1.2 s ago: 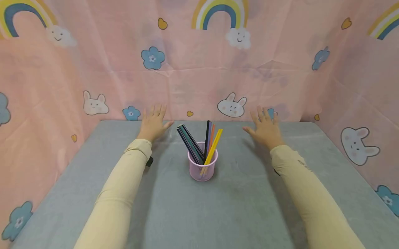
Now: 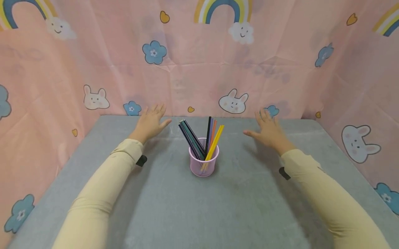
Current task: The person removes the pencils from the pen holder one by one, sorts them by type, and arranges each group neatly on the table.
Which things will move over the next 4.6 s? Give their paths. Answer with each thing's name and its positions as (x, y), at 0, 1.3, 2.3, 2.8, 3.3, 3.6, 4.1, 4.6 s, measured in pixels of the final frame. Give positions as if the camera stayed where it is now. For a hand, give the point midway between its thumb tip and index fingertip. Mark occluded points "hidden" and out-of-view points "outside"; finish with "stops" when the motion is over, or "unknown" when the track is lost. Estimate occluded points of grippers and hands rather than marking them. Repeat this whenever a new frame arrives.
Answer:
left hand: (175, 113) (179, 124) (186, 139) (192, 145) (197, 149) stops
right hand: (254, 121) (246, 134) (236, 145) (231, 147) (230, 148) (228, 147) (227, 142) (225, 138)

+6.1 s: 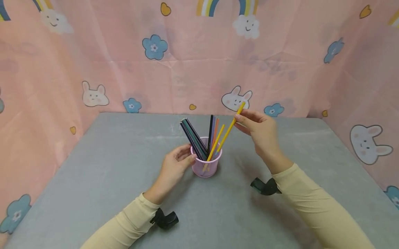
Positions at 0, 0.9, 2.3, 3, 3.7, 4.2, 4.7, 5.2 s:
yellow pencil with blue eraser: (231, 127) (244, 137) (240, 156) (239, 161) stops
right hand: (241, 113) (252, 117) (244, 138) (241, 145) (240, 146) (236, 136) (229, 135) (226, 133)

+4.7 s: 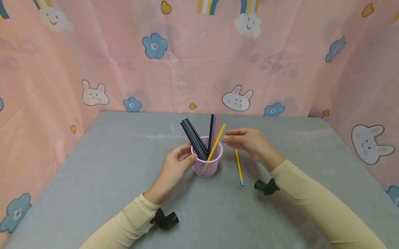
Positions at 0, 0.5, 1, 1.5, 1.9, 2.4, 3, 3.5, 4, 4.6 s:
yellow pencil with blue eraser: (215, 146) (215, 146) (215, 146) (219, 140) (228, 128) (240, 127) (248, 142) (247, 153) (251, 157) (253, 156)
right hand: (229, 135) (227, 132) (225, 132) (230, 124) (239, 111) (248, 108) (251, 120) (249, 132) (253, 137) (254, 137)

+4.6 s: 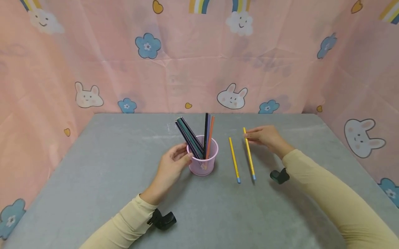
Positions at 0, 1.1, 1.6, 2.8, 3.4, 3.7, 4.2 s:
right hand: (250, 134) (246, 141) (246, 142) (222, 129) (217, 128) (216, 128) (217, 125)

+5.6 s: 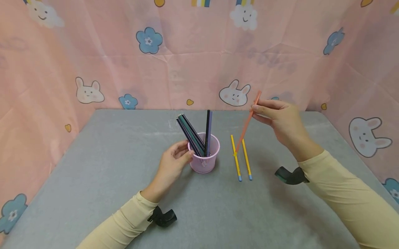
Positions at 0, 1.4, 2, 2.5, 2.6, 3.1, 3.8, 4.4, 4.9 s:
orange pencil with yellow eraser: (247, 123) (260, 149) (260, 155) (257, 157) stops
right hand: (258, 103) (262, 130) (261, 137) (257, 140) (257, 140) (254, 134) (225, 127) (217, 125) (215, 124)

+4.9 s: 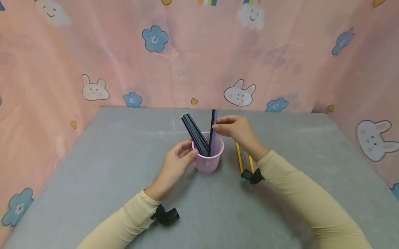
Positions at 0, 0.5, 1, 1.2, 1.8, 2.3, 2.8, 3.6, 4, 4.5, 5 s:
purple pencil with orange eraser: (214, 134) (225, 127) (238, 116) (244, 119) (259, 130) (268, 139) (273, 144) (272, 152) (271, 157) stops
right hand: (220, 124) (232, 114) (245, 103) (251, 104) (264, 114) (272, 124) (277, 127) (273, 137) (271, 142) (270, 141) (250, 122)

